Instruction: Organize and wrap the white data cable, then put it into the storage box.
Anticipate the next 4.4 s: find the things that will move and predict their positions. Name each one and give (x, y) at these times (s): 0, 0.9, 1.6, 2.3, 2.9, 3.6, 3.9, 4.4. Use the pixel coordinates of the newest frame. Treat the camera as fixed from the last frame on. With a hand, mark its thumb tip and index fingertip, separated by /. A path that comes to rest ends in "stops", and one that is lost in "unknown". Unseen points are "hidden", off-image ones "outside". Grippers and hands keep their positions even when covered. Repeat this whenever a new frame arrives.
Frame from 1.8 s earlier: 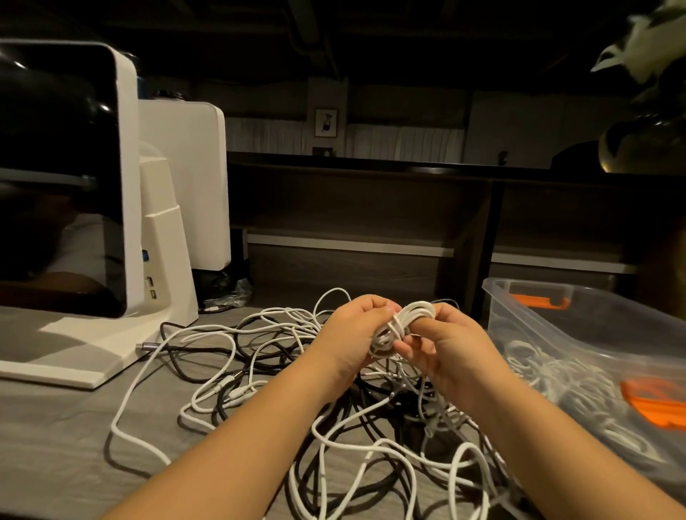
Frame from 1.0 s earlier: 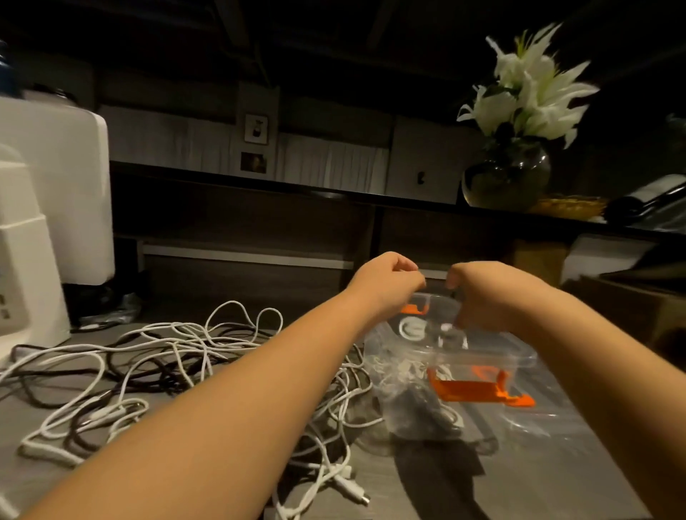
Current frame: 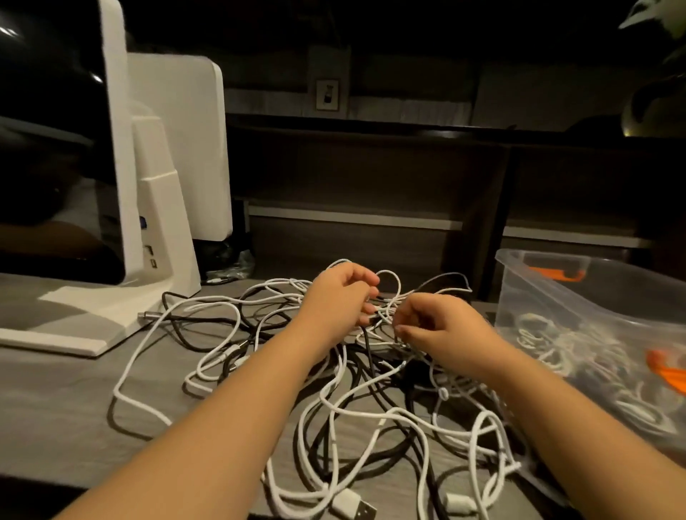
white data cable: (386, 319) (424, 338) (424, 277) (371, 284) (377, 275) (353, 277) (329, 269) (362, 298)
left hand: (359, 287)/(380, 283) (423, 328)/(421, 348) (403, 295)/(419, 314) (360, 247)/(365, 274) (355, 237)/(409, 247) (335, 234)/(367, 241) (303, 221)/(331, 215) (345, 234)/(375, 251)
right hand: (393, 326)/(391, 327) (421, 333)/(418, 331) (437, 277)/(440, 278) (370, 307)/(371, 328) (377, 293)/(374, 322) (391, 304)/(396, 312) (392, 311)/(402, 336) (384, 303)/(365, 300)

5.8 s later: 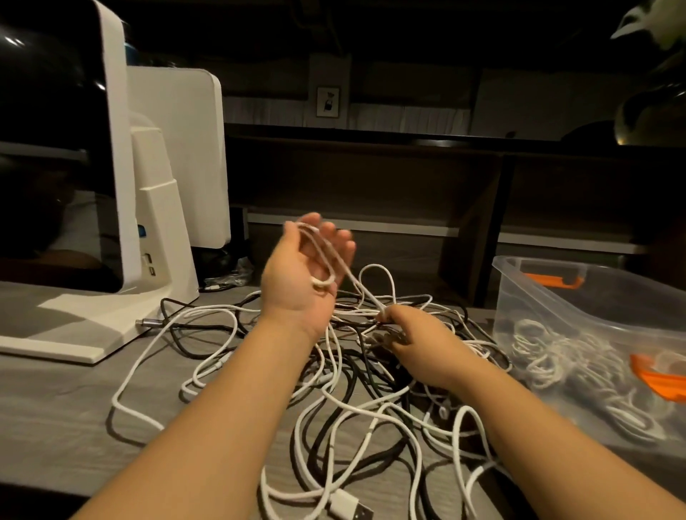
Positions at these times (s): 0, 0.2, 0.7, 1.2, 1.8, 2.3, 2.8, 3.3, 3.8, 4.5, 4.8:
white data cable: (320, 259) (311, 262) (334, 272) (292, 276) (349, 303) (381, 337) (381, 304) (293, 252) (330, 271) (299, 272) (297, 273)
left hand: (291, 225)/(321, 220) (285, 220)/(310, 216) (313, 236)/(332, 235) (258, 242)/(288, 239) (346, 250)/(370, 278) (421, 308)/(411, 337) (388, 286)/(401, 306) (263, 212)/(286, 206) (308, 232)/(336, 232) (269, 233)/(291, 234) (262, 234)/(288, 237)
right hand: (386, 337)/(375, 317) (393, 335)/(381, 309) (362, 317)/(358, 338) (353, 335)/(361, 351) (357, 340)/(337, 332) (384, 318)/(379, 315) (391, 307)/(376, 291) (394, 338)/(386, 327) (362, 313)/(353, 329) (362, 318)/(370, 339) (365, 328)/(351, 325)

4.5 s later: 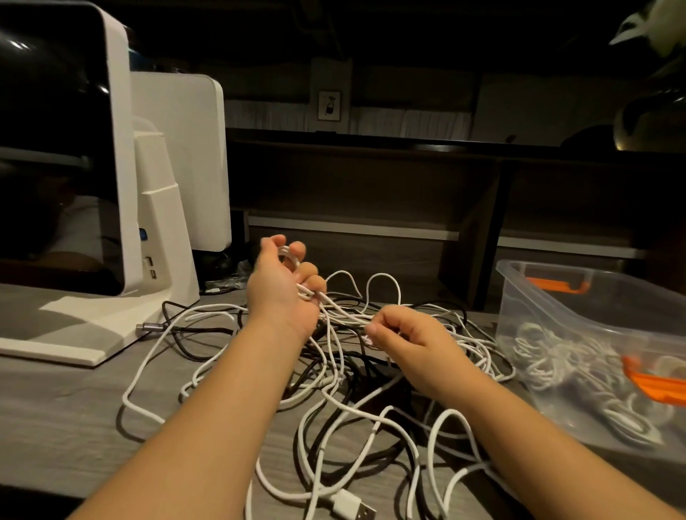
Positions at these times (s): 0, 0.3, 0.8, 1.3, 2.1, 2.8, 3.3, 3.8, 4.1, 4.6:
white data cable: (298, 276) (296, 277) (322, 288) (350, 343) (375, 314) (300, 265) (299, 266) (305, 273) (312, 284) (379, 317)
left hand: (269, 237)/(290, 238) (262, 238)/(287, 241) (299, 227)/(328, 250) (414, 304)/(414, 339) (384, 276)/(397, 308) (279, 217)/(295, 218) (270, 227)/(294, 225) (285, 236)/(297, 230) (272, 232)/(303, 243) (393, 264)/(410, 316)
right hand: (361, 322)/(368, 343) (363, 332)/(349, 329) (356, 349)/(339, 342) (375, 319)/(378, 314) (394, 299)/(380, 319) (380, 326)/(384, 335) (364, 335)/(347, 292) (367, 311)/(360, 325) (356, 348)/(340, 350) (368, 314)/(376, 300)

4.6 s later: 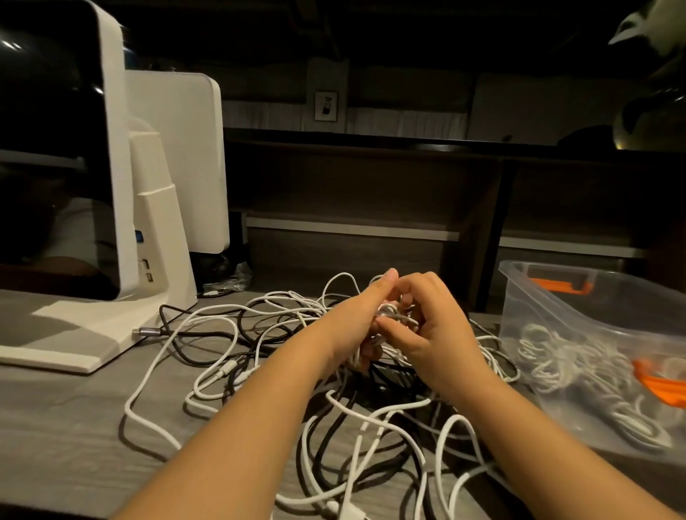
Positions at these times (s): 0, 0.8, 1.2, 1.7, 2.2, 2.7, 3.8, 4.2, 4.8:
white data cable: (384, 319) (377, 328) (318, 264) (332, 288) (295, 280) (283, 277) (374, 357) (377, 345) (391, 337)
left hand: (398, 266)/(415, 318) (393, 300)/(399, 322) (310, 239)/(329, 247) (302, 254)/(329, 252) (266, 251)/(285, 243) (247, 247)/(280, 248) (423, 290)/(425, 338) (428, 295)/(438, 326) (439, 324)/(432, 338)
right hand: (372, 317)/(381, 303) (401, 302)/(381, 307) (410, 317)/(392, 319) (376, 333)/(362, 337) (386, 325)/(381, 329) (364, 342)/(365, 362) (395, 316)/(392, 317) (398, 304)/(399, 324) (403, 290)/(417, 308)

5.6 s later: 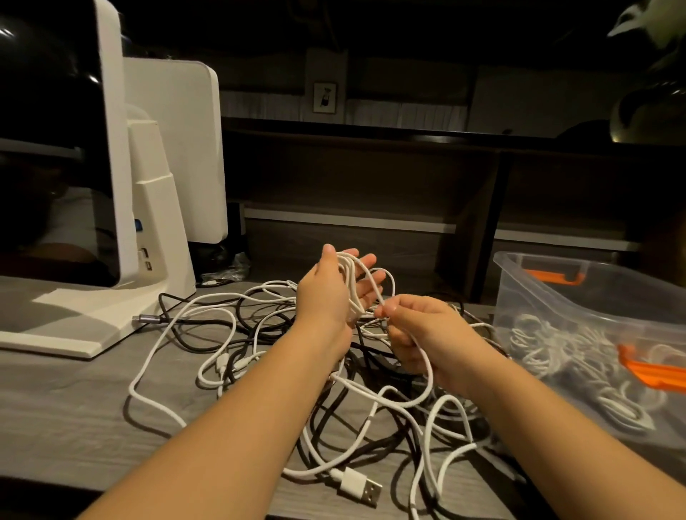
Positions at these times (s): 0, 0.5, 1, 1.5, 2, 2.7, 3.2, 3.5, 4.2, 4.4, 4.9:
white data cable: (356, 283) (296, 274) (315, 283) (331, 313) (374, 318) (386, 325) (376, 284) (357, 281) (313, 261) (300, 258) (285, 247)
left hand: (328, 248)/(359, 253) (280, 239)/(286, 231) (283, 232)/(291, 223) (309, 220)/(321, 225) (399, 257)/(415, 311) (428, 314)/(423, 329) (377, 255)/(387, 268) (342, 239)/(362, 242) (287, 222)/(305, 223) (272, 224)/(289, 219) (272, 208)/(291, 214)
right hand: (382, 307)/(372, 320) (370, 330)/(369, 333) (388, 300)/(387, 308) (361, 348)/(348, 353) (387, 292)/(396, 295) (395, 282)/(395, 301) (377, 305)/(376, 308) (357, 330)/(361, 329) (416, 266)/(410, 279) (390, 290)/(383, 302) (356, 344)/(340, 338)

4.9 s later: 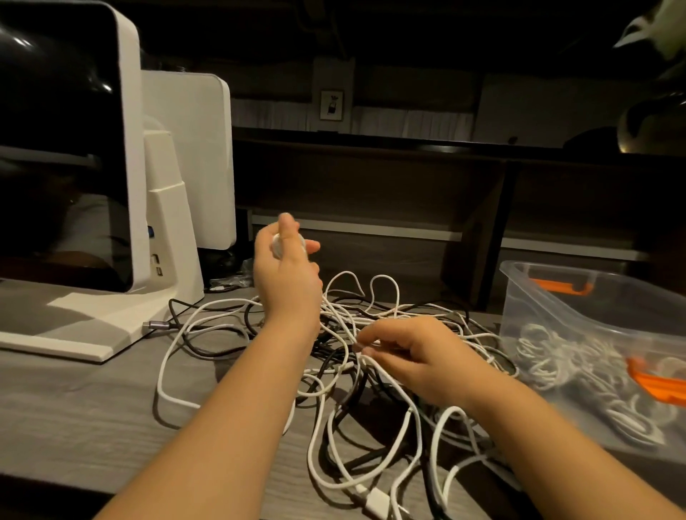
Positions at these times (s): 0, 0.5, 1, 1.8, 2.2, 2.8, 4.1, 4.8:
white data cable: (292, 255) (382, 334) (382, 345) (406, 318) (417, 333) (395, 308) (431, 333) (411, 303)
left hand: (279, 217)/(298, 223) (411, 267)/(431, 329) (414, 366)/(416, 284) (433, 337)/(424, 343) (443, 360)/(436, 356) (416, 305)/(409, 311) (426, 339)/(437, 306) (410, 286)/(427, 302)
right hand: (360, 352)/(345, 346) (395, 295)/(402, 297) (384, 307)/(387, 338) (418, 295)/(415, 297) (399, 337)/(392, 337) (402, 324)/(391, 342) (414, 297)/(415, 311) (410, 299)/(403, 311)

